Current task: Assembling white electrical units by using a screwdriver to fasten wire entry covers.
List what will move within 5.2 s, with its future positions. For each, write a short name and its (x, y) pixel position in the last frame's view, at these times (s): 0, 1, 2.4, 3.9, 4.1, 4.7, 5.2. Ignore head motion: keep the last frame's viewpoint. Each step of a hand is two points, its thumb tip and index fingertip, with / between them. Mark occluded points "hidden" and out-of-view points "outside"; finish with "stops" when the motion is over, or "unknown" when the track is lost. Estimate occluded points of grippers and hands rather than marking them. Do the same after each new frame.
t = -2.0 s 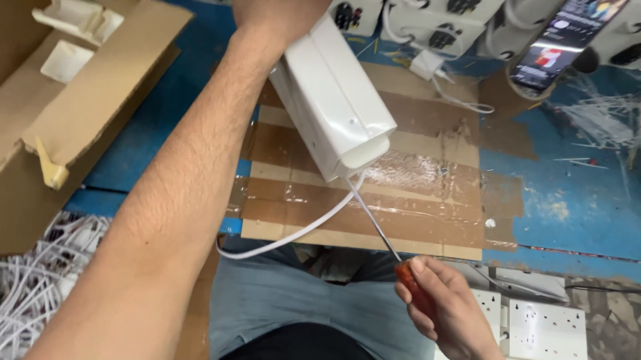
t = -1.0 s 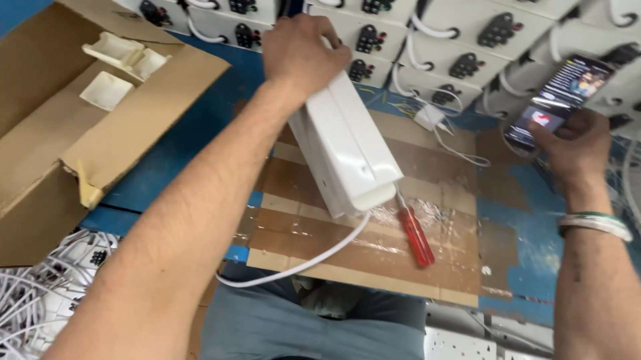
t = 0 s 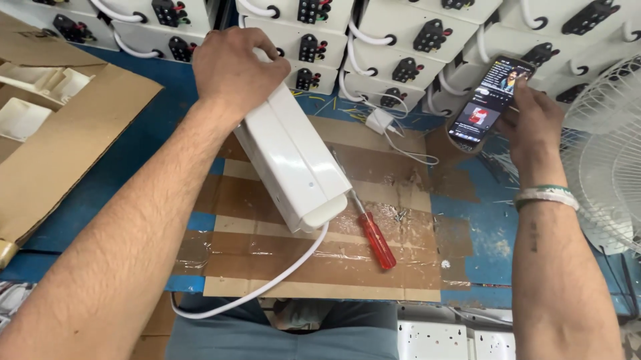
white electrical unit with cord: (285, 150) (289, 148) (264, 150) hidden (217, 148) (209, 170) (442, 239)
left hand: (280, 62)/(269, 57) (283, 62)/(271, 57) (298, 147)/(257, 91) unknown
right hand: (520, 83)/(509, 87) (537, 98)/(531, 103) (315, 239)/(320, 222) (229, 224)/(235, 215) (241, 237)/(241, 223) (269, 262)/(267, 252) outside/(360, 313)

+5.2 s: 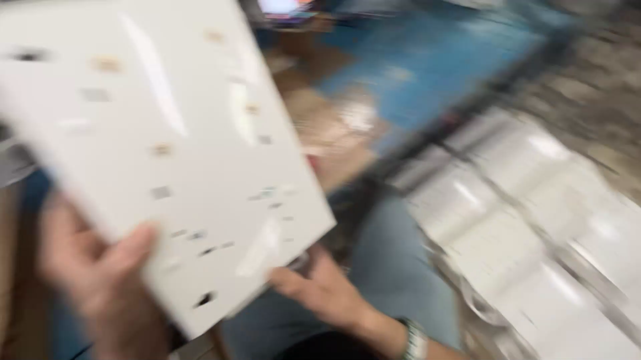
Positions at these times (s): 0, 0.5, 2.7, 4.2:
white electrical unit with cord: (165, 150) (574, 167) outside hidden
left hand: (165, 220)/(121, 161) (561, 219)/(520, 127) unknown
right hand: (275, 275)/(272, 226) (540, 286)/(478, 224) outside outside

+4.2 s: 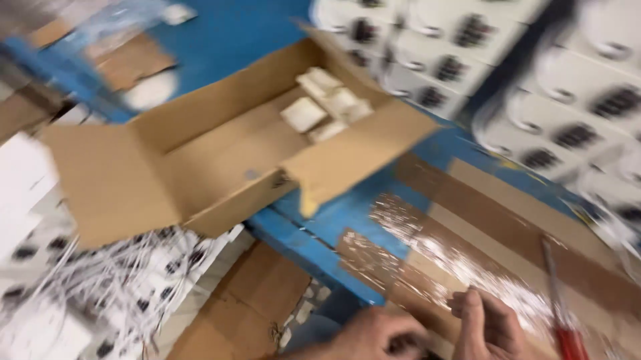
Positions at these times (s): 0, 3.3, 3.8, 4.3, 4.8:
white electrical unit with cord: hidden (275, 190) (549, 203) outside outside
right hand: (477, 298)/(476, 297) (387, 181)/(355, 197) (639, 265)/(577, 225) outside outside

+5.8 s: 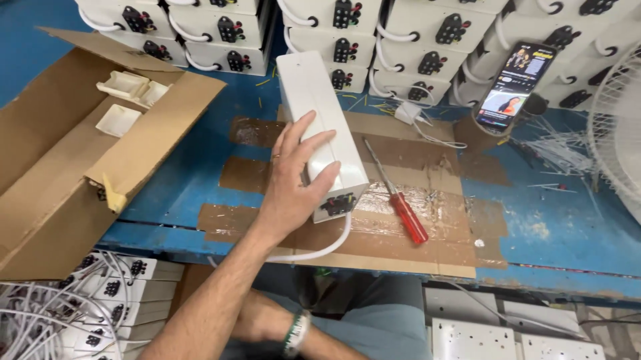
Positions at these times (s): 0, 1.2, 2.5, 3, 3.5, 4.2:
red-handled screwdriver: (399, 202) (399, 202) (399, 202) (382, 195) (382, 205) (382, 205)
white electrical unit with cord: (320, 135) (291, 132) (309, 137) (308, 149) stops
small white plastic cover: (118, 120) (118, 120) hidden hidden hidden (311, 306)
left hand: (335, 171)/(332, 137) (324, 183)/(309, 143) unknown
right hand: (216, 324)/(219, 314) (318, 189)/(352, 162) (343, 220)/(365, 185) (376, 216)/(389, 198) (416, 201)/(412, 197) (441, 217)/(443, 209)

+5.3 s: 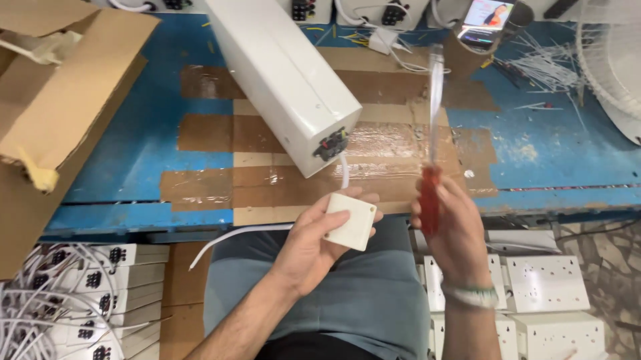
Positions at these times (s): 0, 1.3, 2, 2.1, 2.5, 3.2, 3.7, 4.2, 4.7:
red-handled screwdriver: (433, 160) (497, 206) (468, 240) (467, 242) (466, 242) (478, 244) (465, 248) stops
small white plastic cover: (350, 221) (368, 136) stops
small metal screw: hidden hidden (418, 167) (417, 169) (416, 169) (417, 176) (414, 178) (412, 178) (408, 183)
left hand: (342, 207)/(361, 192) (409, 129)/(404, 134) (404, 158)/(402, 155) (402, 159)/(408, 159) (399, 163)/(411, 163) (401, 169)/(407, 169) (405, 178)/(406, 182) (402, 175)/(405, 171) (401, 181)/(410, 177)
right hand: (443, 186)/(424, 172) (475, 235)/(470, 224) (472, 273)/(475, 254) (472, 277)/(475, 258) (472, 277)/(475, 259) (476, 275)/(488, 251) (466, 279)/(472, 258) stops

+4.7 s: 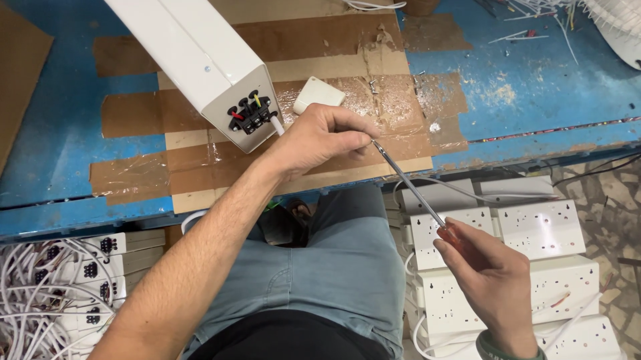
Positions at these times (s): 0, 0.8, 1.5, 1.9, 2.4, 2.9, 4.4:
red-handled screwdriver: (435, 216) (433, 200) (412, 147) (328, 101) (352, 114) (388, 220) (382, 213)
small white plastic cover: (319, 95) (319, 95) (329, 144) (278, 145) (286, 142) (275, 127) (286, 137)
small metal screw: (374, 141) (422, 104) (418, 24) outside outside (325, 136) (323, 139)
left hand: (365, 139)/(377, 134) (377, 125)/(351, 82) (326, 156)/(321, 116) (267, 164)/(260, 127) (255, 141)/(298, 138) (248, 116)/(290, 117) (267, 140)/(291, 132)
right hand: (441, 246)/(450, 221) (446, 225)/(418, 222) (374, 196)/(385, 183) (279, 173)/(310, 142) (304, 185)/(333, 163) (409, 267)/(414, 243) (410, 251)/(396, 242)

